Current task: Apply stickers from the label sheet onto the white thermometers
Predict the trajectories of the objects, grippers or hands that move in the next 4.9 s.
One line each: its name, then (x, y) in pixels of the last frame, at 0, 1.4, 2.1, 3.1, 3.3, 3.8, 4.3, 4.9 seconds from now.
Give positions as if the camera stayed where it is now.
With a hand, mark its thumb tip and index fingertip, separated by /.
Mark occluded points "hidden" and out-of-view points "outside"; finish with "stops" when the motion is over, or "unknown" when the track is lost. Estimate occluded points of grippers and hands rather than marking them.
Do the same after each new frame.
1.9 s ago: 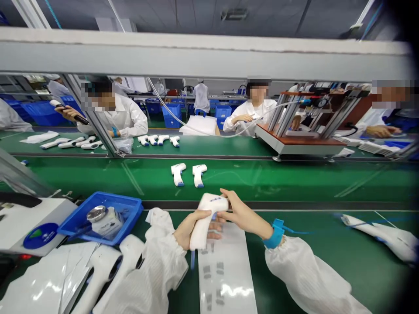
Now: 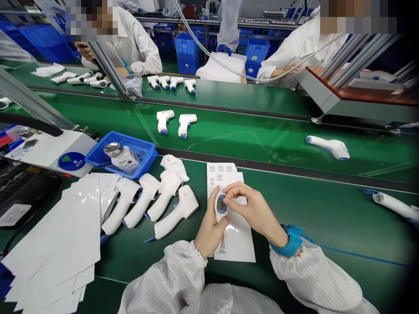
white infrared thermometer: (221, 208) (221, 209) (223, 209) (225, 116) stops
white infrared thermometer: (331, 147) (331, 147) (331, 147) (260, 143) (224, 206) (203, 204) (205, 202) (223, 207)
left hand: (229, 215)/(216, 187) (223, 209)/(218, 188) (224, 212)/(215, 188) (215, 199)/(212, 184) (222, 194)/(213, 173) (212, 199)/(197, 179) (216, 199)/(203, 181) (232, 211)/(219, 185)
right hand: (225, 198)/(227, 202) (225, 195)/(225, 199) (223, 198)/(221, 193) (260, 151)/(262, 138) (232, 185)/(226, 161) (226, 210)/(220, 205) (217, 213)/(218, 217) (227, 197)/(230, 201)

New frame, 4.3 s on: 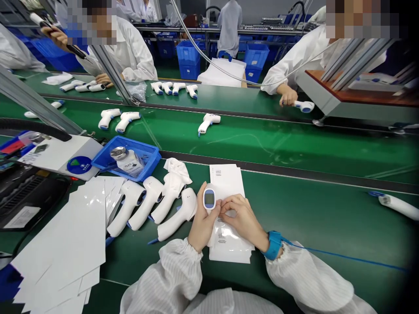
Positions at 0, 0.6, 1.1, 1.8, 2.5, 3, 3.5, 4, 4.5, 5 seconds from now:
white infrared thermometer: (209, 203) (227, 209) (228, 207) (229, 211) (227, 210) (227, 210) (230, 203) (211, 188) (215, 115) (215, 115)
white infrared thermometer: (303, 106) (303, 106) (303, 106) (303, 106) (303, 106) (303, 106) (303, 106) (303, 106) (269, 135) (213, 207)
left hand: (220, 202)/(206, 183) (235, 214)/(222, 188) (234, 214)/(222, 188) (229, 212)/(220, 190) (225, 210)/(220, 191) (226, 210)/(219, 190) (237, 228)/(218, 183) (216, 200)/(197, 167) (199, 193)/(200, 185) (224, 197)/(210, 175)
right hand: (221, 216)/(222, 219) (231, 200)/(233, 203) (229, 197)/(231, 201) (230, 197)/(231, 200) (229, 197)/(230, 199) (227, 195)/(222, 195) (222, 212)/(225, 187) (213, 208)/(212, 189) (260, 138)/(267, 133) (226, 179)/(224, 168)

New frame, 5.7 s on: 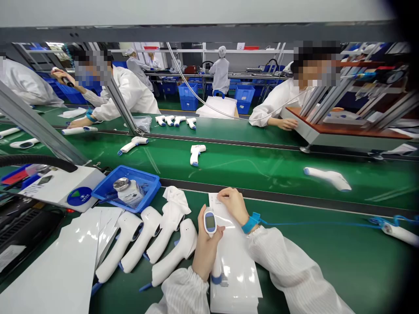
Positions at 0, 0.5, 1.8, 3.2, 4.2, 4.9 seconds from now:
white infrared thermometer: (211, 229) (210, 230) (220, 239) (217, 237) (215, 234) (205, 204)
left hand: (220, 223)/(204, 207) (220, 226)/(203, 205) (228, 245)/(213, 213) (215, 220)/(216, 212) (219, 226)/(211, 204) (223, 233)/(193, 194)
right hand: (219, 196)/(217, 199) (224, 219)/(224, 221) (222, 221)/(222, 224) (224, 215)/(222, 218) (219, 222)/(224, 210) (209, 216)/(207, 203)

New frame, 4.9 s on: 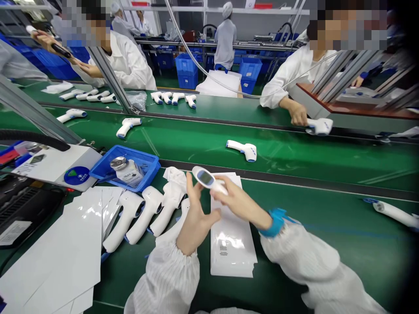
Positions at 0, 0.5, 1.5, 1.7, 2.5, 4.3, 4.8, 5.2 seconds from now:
white infrared thermometer: (208, 181) (99, 121) stops
white infrared thermometer: (243, 149) (237, 145) (216, 213) (216, 212) (224, 219) hidden (219, 208) (217, 206)
left hand: (225, 209)/(194, 173) (190, 191)/(184, 178) (224, 214)/(212, 191) (225, 214)/(211, 190) (233, 228)/(222, 198) unknown
right hand: (210, 194)/(208, 181) (239, 153)/(248, 145) (225, 239)/(221, 243) (226, 245)/(225, 251) (230, 213)/(231, 217) (230, 212)/(229, 215) (231, 212)/(233, 212) (228, 220)/(232, 211)

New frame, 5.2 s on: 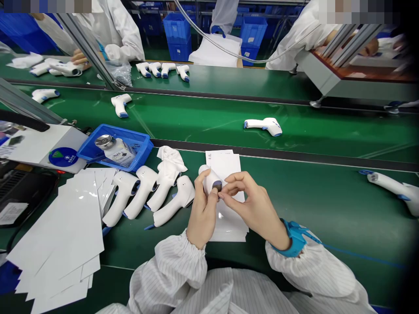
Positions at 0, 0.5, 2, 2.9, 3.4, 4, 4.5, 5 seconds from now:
white infrared thermometer: (213, 184) (217, 195) (143, 124) stops
white infrared thermometer: (264, 126) (264, 126) (216, 147) hidden outside (172, 263) (222, 206) (222, 205)
glossy white label sheet: (229, 214) (229, 214) (229, 214) (81, 208) (80, 219) stops
left hand: (213, 186)/(211, 172) (222, 193)/(215, 172) (201, 167)/(188, 148) outside unknown
right hand: (221, 194)/(226, 186) (218, 184)/(223, 177) (226, 147)/(223, 129) (105, 195)/(110, 194) (177, 194)/(175, 186) (227, 212)/(226, 195) (234, 202)/(233, 204) (240, 226)/(243, 231)

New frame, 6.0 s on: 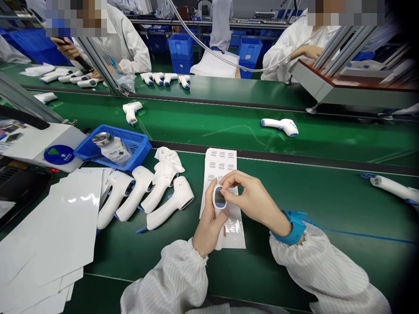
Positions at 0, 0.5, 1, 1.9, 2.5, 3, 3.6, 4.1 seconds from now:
white infrared thermometer: (220, 202) hidden hidden (219, 196) (222, 209) (253, 131) (255, 113) (255, 113)
white infrared thermometer: (282, 126) (282, 126) (282, 126) (282, 126) (282, 126) (282, 126) (208, 122) (214, 214)
right hand: (226, 190)/(226, 194) (226, 190)/(225, 193) (225, 191)/(224, 192) (223, 193)/(228, 184) (225, 182)/(228, 187) (253, 147)/(256, 140) (219, 138)/(214, 127) (237, 191)/(234, 189)

